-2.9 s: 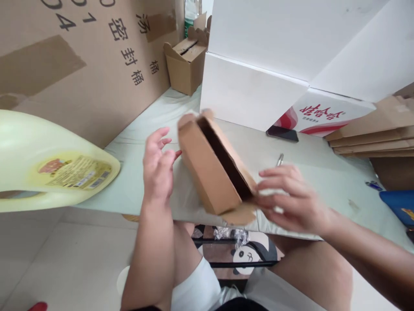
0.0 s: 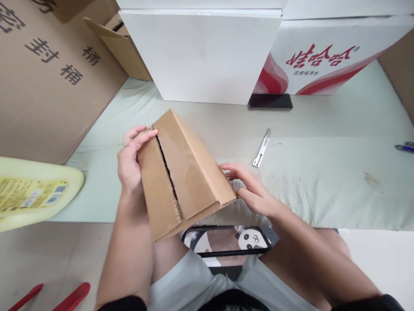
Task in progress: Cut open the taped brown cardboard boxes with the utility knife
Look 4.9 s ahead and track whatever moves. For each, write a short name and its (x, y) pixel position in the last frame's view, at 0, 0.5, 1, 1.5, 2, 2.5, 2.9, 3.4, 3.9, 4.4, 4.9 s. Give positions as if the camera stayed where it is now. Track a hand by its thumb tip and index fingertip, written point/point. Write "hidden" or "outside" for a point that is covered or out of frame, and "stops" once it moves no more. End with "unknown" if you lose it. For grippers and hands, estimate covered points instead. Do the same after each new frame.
small brown taped cardboard box: (184, 175) (205, 130) (223, 159) (211, 170) (211, 169) (216, 168) stops
silver utility knife: (261, 149) (261, 149) (261, 149) (261, 149) (252, 147) (279, 128) (263, 166) (257, 171) (245, 168) (251, 184) (260, 192)
right hand: (238, 191)/(221, 170) (239, 189)/(248, 158) (249, 171)/(239, 142) (245, 162)/(238, 146) (252, 161)/(252, 159) (283, 141)/(281, 132) (273, 174)/(265, 170) (265, 179)/(249, 173) (253, 178)/(237, 172) (258, 190)/(245, 190) (266, 192)/(251, 192)

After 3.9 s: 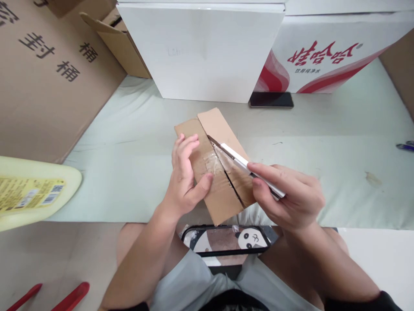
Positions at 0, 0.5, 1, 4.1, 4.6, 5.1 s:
small brown taped cardboard box: (219, 165) (218, 166) (218, 165) (206, 150) (204, 171) (194, 162)
silver utility knife: (247, 167) (253, 183) (263, 191) hidden hidden hidden
right hand: (255, 177)/(239, 171) (261, 189)/(247, 189) (268, 192)/(254, 191) (259, 161)/(250, 162) (264, 156)/(255, 158) (255, 155)/(254, 159)

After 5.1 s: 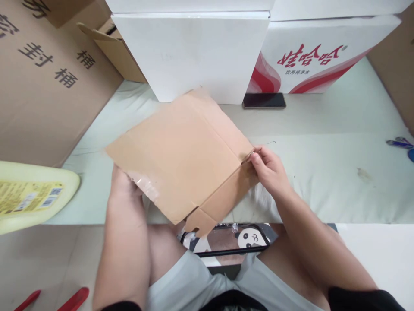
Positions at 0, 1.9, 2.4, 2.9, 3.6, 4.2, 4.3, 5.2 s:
small brown taped cardboard box: (184, 162) outside (356, 76) stops
small brown taped cardboard box: (116, 51) (116, 51) (116, 51) (116, 51) (116, 51) (112, 53) (110, 54) (46, 111)
right hand: (247, 154)/(247, 158) (410, 128)/outside (342, 104)/(342, 100) (173, 115)/(165, 113) (94, 48)/(115, 60) (116, 62)/(112, 51) (115, 63)/(113, 58) (107, 156)/(104, 159)

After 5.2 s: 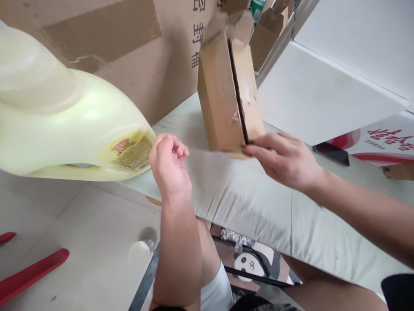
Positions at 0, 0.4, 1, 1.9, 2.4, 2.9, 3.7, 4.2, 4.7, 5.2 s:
small brown taped cardboard box: (228, 91) (305, 196) (320, 189) (319, 193) (298, 180) (336, 182) (337, 188) (345, 194) (343, 192) (339, 192)
silver utility knife: (313, 186) (313, 186) (313, 186) (313, 186) (313, 186) (313, 187) (314, 189) (409, 187) (410, 203) (411, 224)
left hand: (171, 130)/(177, 148) (283, 149)/(261, 128) unknown
right hand: (258, 152)/(245, 151) (385, 287)/(342, 269) (365, 233)/(365, 233) (364, 230)/(346, 215) (352, 213)/(319, 191) (384, 229)/(379, 204) (319, 200)/(314, 195) outside/(398, 200) unknown

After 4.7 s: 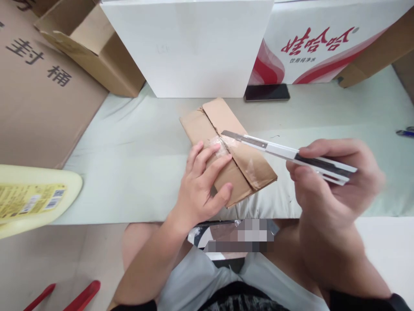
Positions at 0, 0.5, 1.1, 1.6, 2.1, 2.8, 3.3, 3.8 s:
silver utility knife: (279, 133) (265, 162) (264, 168) (266, 169) (271, 169) (263, 165) (270, 169) (296, 181)
left hand: (230, 183)/(232, 157) (228, 184)/(231, 158) (230, 184)/(225, 151) (229, 184)/(226, 152) (229, 183)/(227, 153) (230, 184)/(227, 156) (229, 184)/(228, 155) (221, 184)/(234, 161)

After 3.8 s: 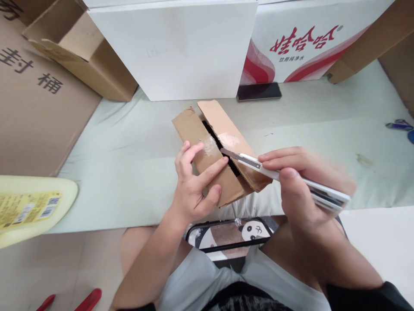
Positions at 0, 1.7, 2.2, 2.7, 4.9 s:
small brown taped cardboard box: (220, 154) (194, 128) (183, 134) (203, 129) (196, 178)
left hand: (215, 184)/(227, 161) (157, 153)/(156, 150) (153, 173)/(168, 156) (187, 163)/(171, 155) (127, 149)/(160, 149)
right hand: (279, 166)/(261, 174) (240, 163)/(232, 147) (241, 165)/(248, 126) (239, 163)/(255, 120) (238, 170)/(241, 138)

